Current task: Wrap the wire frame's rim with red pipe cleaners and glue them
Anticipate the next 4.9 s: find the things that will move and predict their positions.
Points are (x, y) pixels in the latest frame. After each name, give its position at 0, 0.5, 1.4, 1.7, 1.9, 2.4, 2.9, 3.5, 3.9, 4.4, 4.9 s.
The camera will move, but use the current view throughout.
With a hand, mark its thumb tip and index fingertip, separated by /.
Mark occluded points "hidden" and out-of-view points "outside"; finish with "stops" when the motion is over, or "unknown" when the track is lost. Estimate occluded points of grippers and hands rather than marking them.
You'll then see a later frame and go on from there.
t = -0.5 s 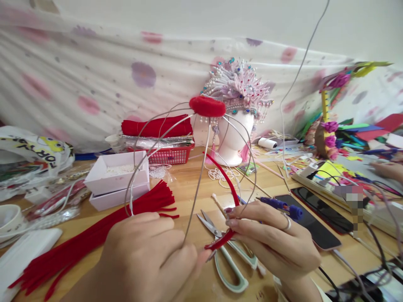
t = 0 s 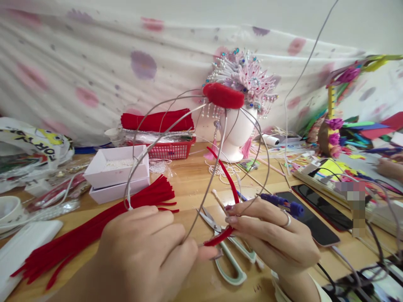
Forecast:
domed wire frame with red hub: (205, 151) (206, 149) (199, 153) (196, 168) (192, 186) (180, 187) (214, 200) (223, 220) (227, 230) (217, 235) (211, 238)
single red pipe cleaner: (235, 193) (233, 192) (234, 193) (219, 194) (206, 198) (223, 201) (251, 177) (255, 175) (250, 175) (237, 183) (234, 185)
left hand: (207, 238)/(177, 258) (208, 234)/(177, 262) (208, 238)/(177, 260) (200, 226)/(185, 241) (198, 233)/(183, 252) (195, 227)/(176, 253) (183, 177)/(162, 208) (179, 196)/(155, 238) (171, 204)/(155, 245) (169, 207)/(168, 231) (172, 211)/(170, 188)
right hand: (238, 222)/(225, 225) (235, 222)/(225, 226) (234, 222)/(227, 221) (239, 218)/(232, 218) (245, 227)/(238, 227) (242, 226)/(236, 217) (259, 203)/(262, 177) (265, 205)/(260, 181) (272, 198)/(263, 182) (251, 200)/(242, 186) (242, 197)/(231, 186)

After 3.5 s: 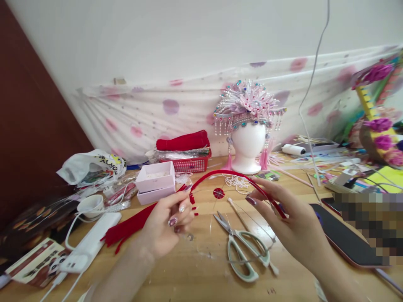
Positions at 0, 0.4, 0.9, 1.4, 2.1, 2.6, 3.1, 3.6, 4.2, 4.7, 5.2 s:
domed wire frame with red hub: (219, 206) (224, 214) (219, 220) (217, 226) (217, 233) (219, 235) (220, 234) (220, 231) (219, 234) (215, 235) (217, 243)
single red pipe cleaner: (241, 175) (239, 176) (233, 183) (234, 187) (230, 191) (234, 192) (234, 192) (232, 190) (234, 191) (233, 193) (234, 195)
left hand: (192, 190)/(177, 210) (188, 199)/(177, 214) (187, 202)/(185, 211) (188, 202)/(189, 190) (186, 211)/(195, 191) (188, 214)/(196, 195) (192, 210)/(194, 198) (194, 205)/(198, 186) (193, 205)/(198, 186) (192, 210)/(199, 191) (191, 207)/(199, 190)
right hand: (253, 199)/(247, 180) (258, 193)/(251, 182) (245, 196)/(238, 186) (241, 196)/(234, 188) (242, 200)/(235, 193) (243, 202)/(236, 195) (241, 201)/(234, 194) (242, 199)/(235, 194) (240, 196)/(235, 191) (236, 195)/(235, 198) (248, 187)/(244, 196)

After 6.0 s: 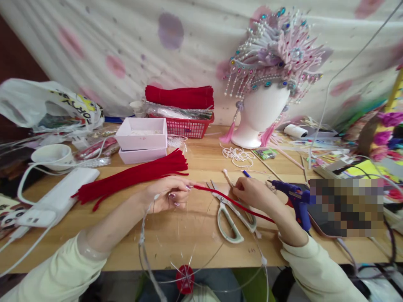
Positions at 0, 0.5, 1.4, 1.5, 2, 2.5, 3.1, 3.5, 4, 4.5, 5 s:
domed wire frame with red hub: (192, 256) (194, 258) (200, 261) (201, 262) (199, 262) (198, 262) (198, 261) (198, 262) (199, 263) (199, 265) (200, 266)
single red pipe cleaner: (233, 200) (232, 203) (227, 204) (227, 205) (225, 205) (224, 204) (224, 204) (223, 204) (225, 208) stops
wooden stick with glue-coated tips: (239, 199) (237, 193) (231, 174) (227, 172) (225, 176) (229, 174) (231, 174) (231, 177) (234, 179) (234, 174) (233, 174)
left hand: (189, 190)/(201, 190) (189, 193)/(201, 189) (190, 199)/(205, 189) (190, 199)/(204, 185) (190, 200)/(206, 190) (189, 202)/(205, 191) (190, 203)/(205, 192) (190, 203)/(204, 191) (192, 204)/(201, 198) (192, 205)/(205, 192) (192, 206)/(205, 194)

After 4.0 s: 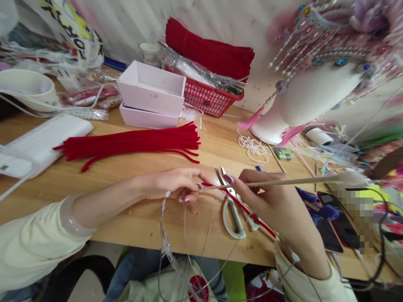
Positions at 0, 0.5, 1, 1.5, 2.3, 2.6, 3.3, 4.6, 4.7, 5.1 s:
domed wire frame with red hub: (203, 258) (201, 258) (201, 260) (201, 260) (201, 253) (203, 251) (206, 255) (280, 197) (275, 198) (267, 212)
single red pipe cleaner: (242, 206) (243, 207) (242, 208) (243, 209) (243, 205) (243, 207) (260, 215) hidden hidden outside
wooden stick with glue-coated tips: (283, 182) (289, 177) (285, 176) (287, 181) (273, 176) (275, 171) hidden (321, 215) stops
left hand: (202, 192)/(212, 187) (204, 194)/(216, 180) (203, 194)/(215, 182) (202, 194)/(214, 182) (205, 194)/(215, 183) (205, 193)/(213, 184) (211, 193)/(222, 180) (298, 149)/(326, 149) (289, 150)/(315, 153) (274, 155)/(298, 150)
right hand: (229, 179)/(245, 198) (232, 176)/(250, 202) (233, 179)/(249, 203) (235, 183)/(242, 203) (249, 173)/(248, 196) (265, 167)/(257, 179) (261, 185)/(248, 178) (353, 157)/(321, 178) (349, 157)/(319, 176) (355, 156)/(323, 174)

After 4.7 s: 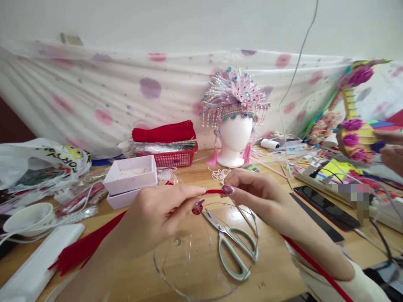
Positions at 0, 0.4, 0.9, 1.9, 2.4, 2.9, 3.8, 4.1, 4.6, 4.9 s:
domed wire frame with red hub: (200, 226) (200, 238) (199, 238) (204, 266) (204, 265) (206, 258) (205, 262) (206, 265) stops
single red pipe cleaner: (285, 237) (277, 228) (271, 227) (277, 236) (273, 237) (268, 238) (256, 235) (252, 227) (252, 236) (250, 231)
left hand: (195, 197)/(205, 194) (195, 200)/(205, 192) (195, 202)/(206, 196) (200, 205)/(205, 201) (203, 209)/(208, 205) (206, 195)/(198, 217) (206, 200)/(199, 207) (206, 194)/(198, 206) (207, 205)/(198, 213) (205, 202)/(197, 212)
right hand: (223, 187)/(226, 199) (219, 188)/(225, 198) (218, 190)/(222, 200) (215, 202)/(212, 205) (216, 210)/(216, 209) (210, 210)/(211, 211) (209, 208)/(210, 199) (207, 207)/(209, 198) (203, 207)/(206, 206) (207, 217)/(205, 203)

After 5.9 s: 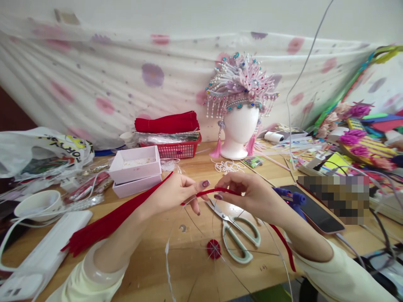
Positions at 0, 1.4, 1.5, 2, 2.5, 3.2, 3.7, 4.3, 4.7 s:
domed wire frame with red hub: (214, 249) (215, 250) (215, 250) (215, 250) (215, 250) (211, 178) (212, 187) (227, 243) (227, 243)
single red pipe cleaner: (236, 193) (238, 196) (238, 196) (238, 197) (238, 196) (238, 180) (250, 191) (235, 198) (233, 196)
left hand: (214, 187)/(206, 205) (212, 192)/(203, 200) (215, 198)/(209, 205) (215, 208)/(209, 212) (199, 208)/(203, 207) (205, 180)/(207, 174) (211, 189)/(219, 178) (211, 208)/(234, 199) (205, 213)/(232, 206)
right hand: (215, 195)/(216, 195) (217, 196)/(217, 197) (216, 196)/(217, 197) (216, 197)/(216, 198) (215, 196)/(217, 197) (235, 186)/(235, 186) (251, 193)/(250, 192) (238, 195)/(234, 198) (242, 199)/(237, 197)

